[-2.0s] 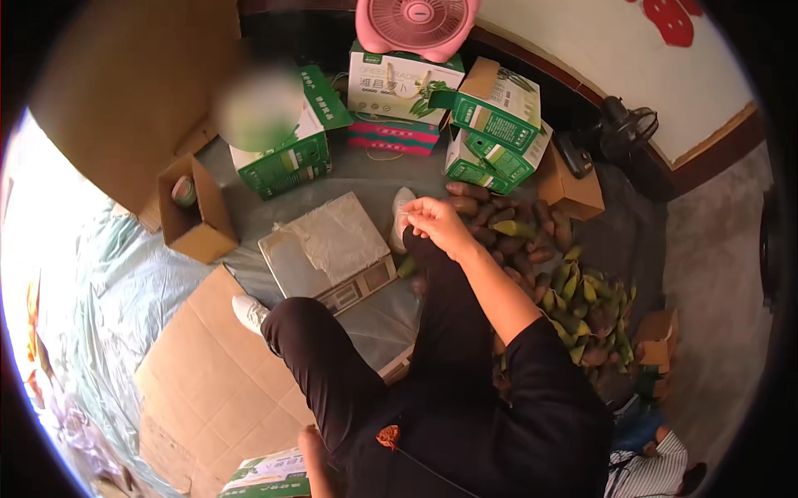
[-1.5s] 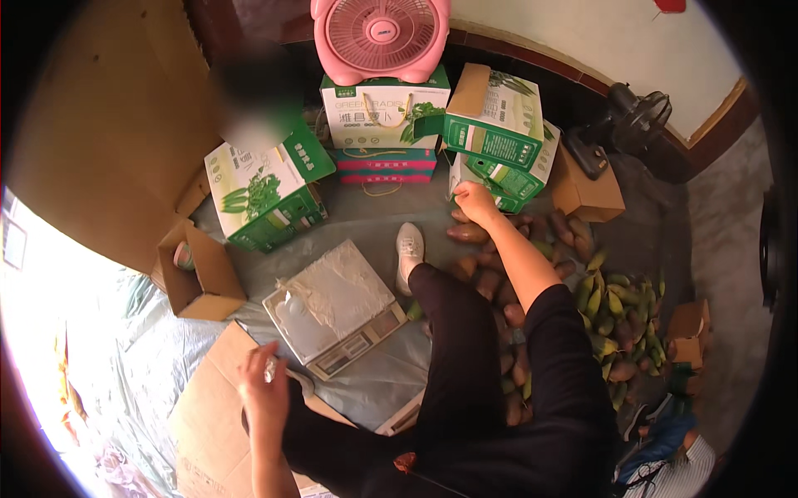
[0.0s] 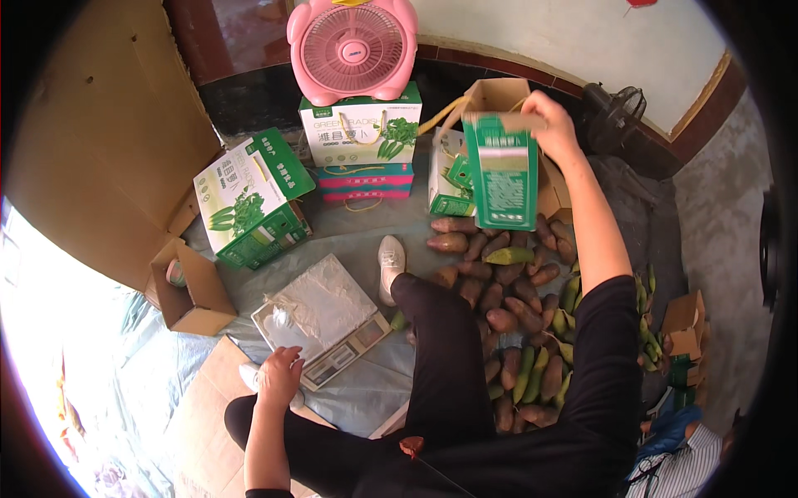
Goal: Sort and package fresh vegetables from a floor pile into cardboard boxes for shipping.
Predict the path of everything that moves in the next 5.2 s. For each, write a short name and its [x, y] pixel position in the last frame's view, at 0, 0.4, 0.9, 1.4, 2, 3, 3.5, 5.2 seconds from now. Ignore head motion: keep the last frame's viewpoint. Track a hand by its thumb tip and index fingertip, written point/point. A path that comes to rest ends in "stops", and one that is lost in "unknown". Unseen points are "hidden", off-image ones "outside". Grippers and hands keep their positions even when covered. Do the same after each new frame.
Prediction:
green and white cardboard gift box: [501, 159] [405, 179] [289, 311] [302, 316] [317, 319] [300, 310] stops
left hand: [301, 363]/[300, 352] [286, 363]/[284, 352] [226, 354]/[216, 342] [196, 370]/[194, 355] [314, 359]/[308, 339] [269, 357]/[270, 347] [274, 362]/[274, 351] [278, 355]/[278, 346]
right hand: [525, 121]/[528, 113] [472, 91]/[482, 90] [290, 295]/[288, 293] [286, 408]/[271, 397] [361, 420]/[342, 405] [464, 400]/[468, 393] [447, 401]/[459, 392] [491, 340]/[494, 335]

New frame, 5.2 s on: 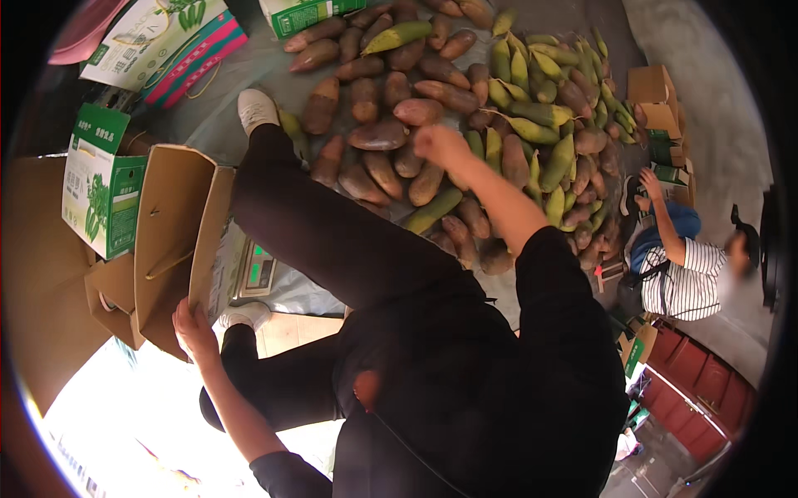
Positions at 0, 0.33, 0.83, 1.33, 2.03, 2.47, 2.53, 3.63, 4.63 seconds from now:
green radish with long root: [431, 212] [431, 212] [440, 208] [433, 156] [131, 245] [182, 239] [190, 238] stops
long green radish: [494, 152] [494, 152] [494, 152] [494, 152] [494, 152] [494, 152] [494, 152] [494, 152] [393, 86]
right hand: [409, 146]/[411, 137] [422, 223]/[420, 219] [415, 225]/[416, 223] [433, 166]/[445, 137] [151, 264]/[127, 229] [154, 258]/[145, 222] [168, 211]/[164, 179] [486, 194]/[498, 192] [414, 128]/[414, 119]

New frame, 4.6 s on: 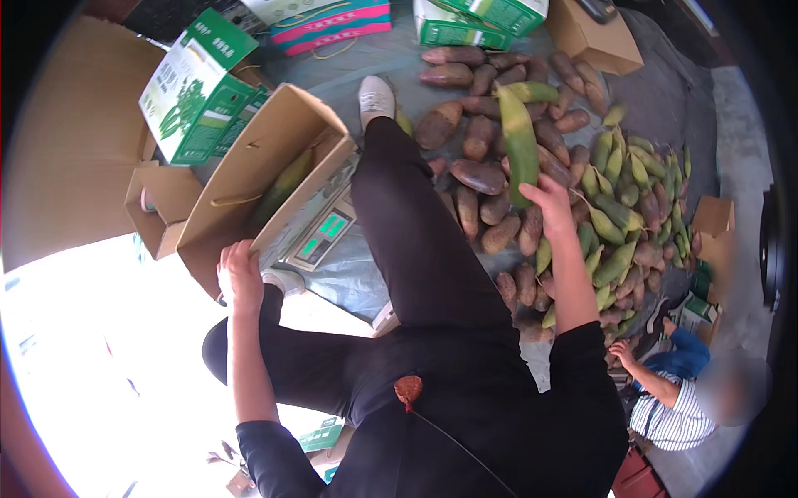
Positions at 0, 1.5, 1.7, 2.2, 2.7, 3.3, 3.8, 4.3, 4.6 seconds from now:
slender green radish: [595, 264] [595, 264] [594, 255] [593, 258] [395, 73] [285, 185] stops
left hand: [253, 257]/[252, 246] [241, 250]/[235, 237] [237, 257]/[236, 245] [253, 256]/[251, 244] [250, 255]/[250, 243] [246, 250]/[243, 237] stops
right hand: [521, 185]/[522, 177] [585, 251]/[598, 248] [581, 248]/[587, 250] [603, 238]/[607, 238] [525, 35]/[509, 17] [525, 148]/[526, 143] [539, 258]/[540, 260] [528, 254]/[532, 260] [532, 252]/[538, 260]

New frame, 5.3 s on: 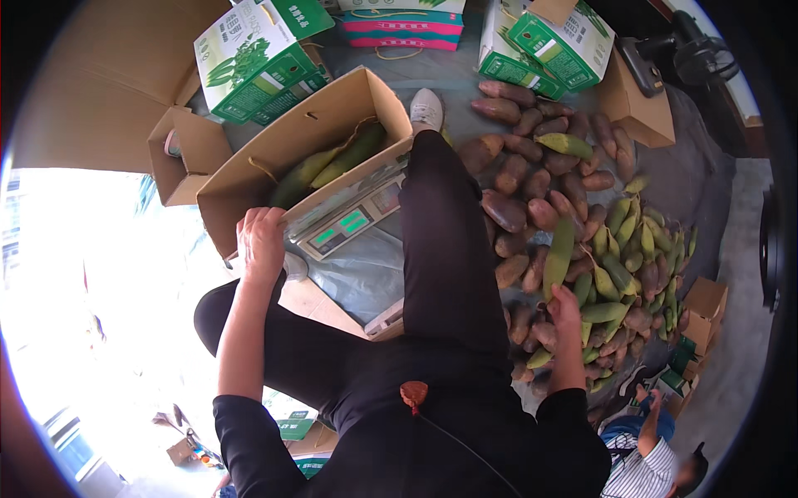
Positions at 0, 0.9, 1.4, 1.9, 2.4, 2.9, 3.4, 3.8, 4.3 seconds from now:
green and white cardboard gift box: [305, 162] [303, 167] [312, 162] [305, 163] [311, 159] [306, 156] [312, 162] [304, 170] [315, 175]
long green radish: [559, 256] [334, 154] [334, 154] [334, 154] [334, 154] [334, 154] [334, 154] [334, 154] hidden
thick green radish: [603, 311] [603, 311] [603, 311] [603, 311] [603, 311] [604, 309] [574, 218] [409, 87] [336, 152]
left hand: [283, 225]/[284, 214] [280, 217]/[282, 206] [278, 217]/[277, 200] [272, 216]/[266, 196] [273, 215]/[266, 194] [274, 222]/[267, 199] [283, 224]/[279, 204] stops
right hand: [556, 285]/[555, 285] [399, 163]/[382, 162] [587, 243]/[584, 239] [590, 294]/[590, 291] [583, 312]/[581, 317] [590, 303]/[586, 310] [567, 251]/[564, 242] [457, 142]/[438, 110] [535, 149]/[531, 137]

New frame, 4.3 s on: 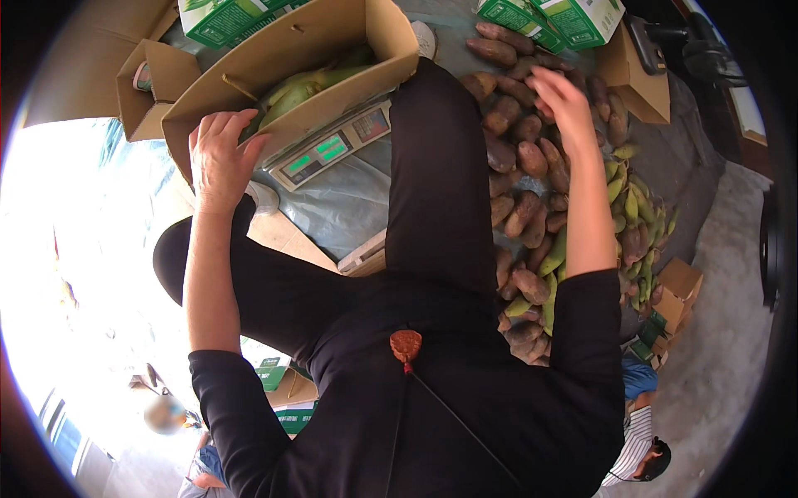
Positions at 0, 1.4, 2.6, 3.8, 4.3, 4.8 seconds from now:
green and white cardboard gift box: [297, 87] [329, 68] [286, 94] [302, 83] [287, 86] [285, 82]
dark green radish: [554, 253] [575, 267] [318, 2] [275, 85] stops
left hand: [261, 136]/[253, 112] [251, 145]/[252, 120] [251, 142]/[250, 127] [250, 141]/[248, 122] [196, 124]/[180, 116] [202, 145]/[198, 169]
right hand: [538, 85]/[534, 74] [551, 259]/[568, 264] [373, 12]/outside [553, 247]/[552, 244] [549, 164]/[548, 159] [403, 23]/[438, 28]

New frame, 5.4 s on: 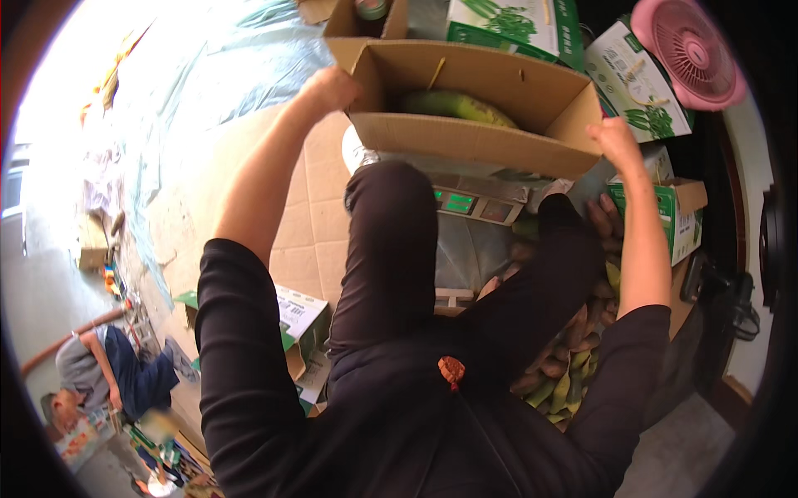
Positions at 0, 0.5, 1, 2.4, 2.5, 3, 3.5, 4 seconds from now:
green and white cardboard gift box: [471, 112] [284, 113] [256, 259] hidden hidden hidden hidden hidden
green and white cardboard gift box: [671, 219] [671, 219] [671, 219] [692, 223] [691, 222] [684, 222] [678, 267] [697, 277]
left hand: [347, 98]/[348, 100] [197, 159]/[200, 164] [186, 260]/[181, 262] [479, 217]/[485, 205] [479, 217]/[484, 204] [479, 219]/[481, 207] [478, 215]/[481, 206] [482, 204]/[485, 195]
right hand: [589, 129]/[595, 139] [396, 67]/[413, 68] [301, 293]/[304, 285] [648, 213]/[648, 209] [651, 209]/[652, 204] [653, 217]/[652, 218] [683, 269]/[684, 267] [733, 288]/[734, 283]

